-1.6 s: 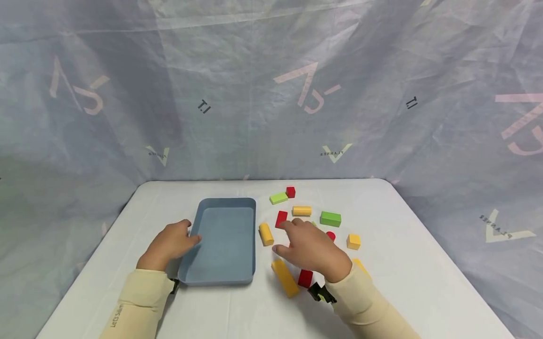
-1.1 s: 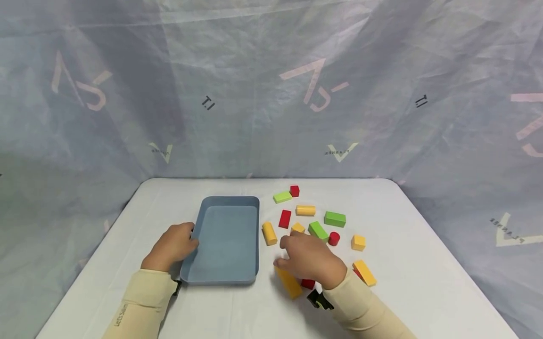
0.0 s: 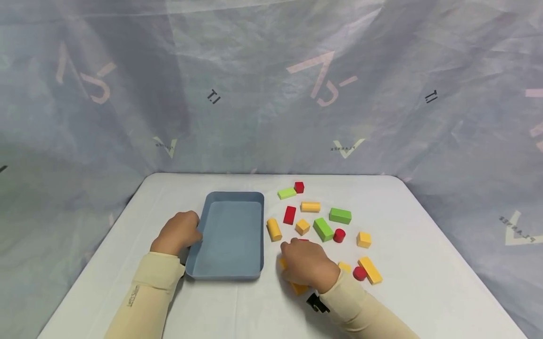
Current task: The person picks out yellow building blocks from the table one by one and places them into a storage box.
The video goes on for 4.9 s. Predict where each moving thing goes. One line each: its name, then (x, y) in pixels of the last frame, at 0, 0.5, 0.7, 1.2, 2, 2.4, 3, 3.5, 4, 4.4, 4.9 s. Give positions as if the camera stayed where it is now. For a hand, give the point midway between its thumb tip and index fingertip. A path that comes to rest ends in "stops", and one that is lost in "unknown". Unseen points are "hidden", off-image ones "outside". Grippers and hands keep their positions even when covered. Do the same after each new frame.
long yellow rectangular block: (294, 277) (294, 275) (294, 274) (292, 268) (278, 254) (272, 250) (256, 244) (248, 244) (246, 247) stops
right hand: (287, 265) (284, 267) (284, 265) (283, 259) (271, 246) (265, 242) (249, 237) (240, 237) (237, 240) stops

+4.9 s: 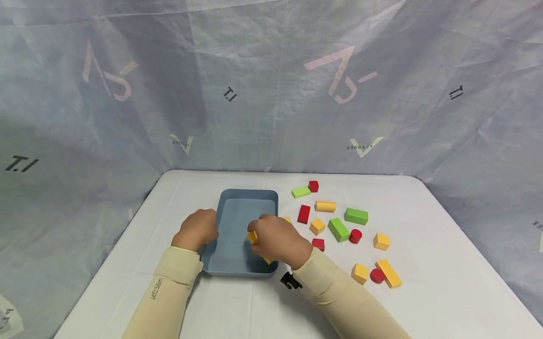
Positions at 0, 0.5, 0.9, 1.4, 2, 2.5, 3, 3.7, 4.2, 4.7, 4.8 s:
right hand: (252, 240) (252, 245) (251, 248) (250, 250) (252, 240) (271, 223) (279, 221) (283, 222) stops

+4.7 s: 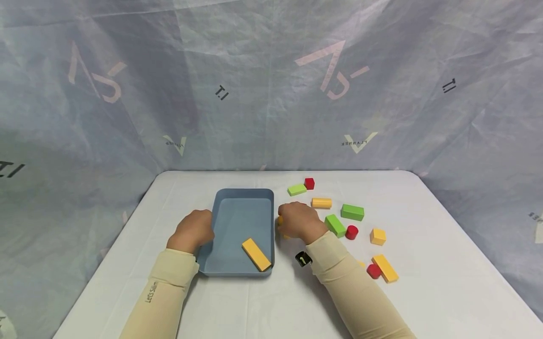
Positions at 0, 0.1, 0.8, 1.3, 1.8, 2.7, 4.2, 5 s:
yellow cylinder block: (283, 227) (282, 227) (283, 224) (283, 221) (283, 218) (272, 219) (260, 234) (256, 236)
right hand: (281, 223) (281, 224) (282, 226) (283, 222) (281, 220) (268, 219) (256, 234) (253, 238)

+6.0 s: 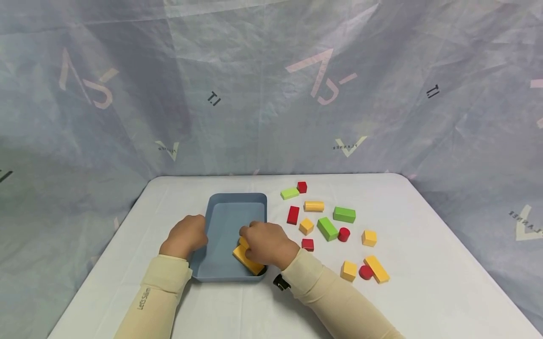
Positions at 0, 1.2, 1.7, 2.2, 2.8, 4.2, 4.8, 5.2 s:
right hand: (246, 246) (245, 246) (246, 240) (254, 230) (274, 217) (302, 213) (306, 214) (305, 220)

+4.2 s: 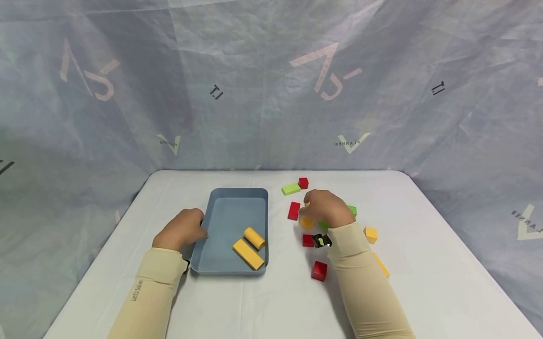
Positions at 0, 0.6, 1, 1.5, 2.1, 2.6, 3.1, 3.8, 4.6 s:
small yellow cube block: (307, 222) (307, 222) (307, 222) (307, 222) (307, 222) (306, 220) (305, 212) (296, 205) (284, 207)
right hand: (304, 210) (308, 210) (306, 216) (306, 219) (309, 221) (315, 215) (305, 213) (297, 208) (284, 210)

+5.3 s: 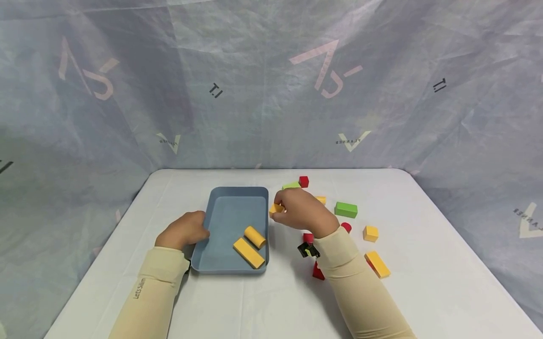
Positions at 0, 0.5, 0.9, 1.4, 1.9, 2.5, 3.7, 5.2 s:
small yellow cube block: (276, 210) (270, 214) (265, 217) (259, 222) (256, 226) (251, 232) (247, 243) (248, 245)
right hand: (274, 213) (268, 217) (264, 220) (258, 224) (256, 229) (253, 236) (251, 246) (256, 237)

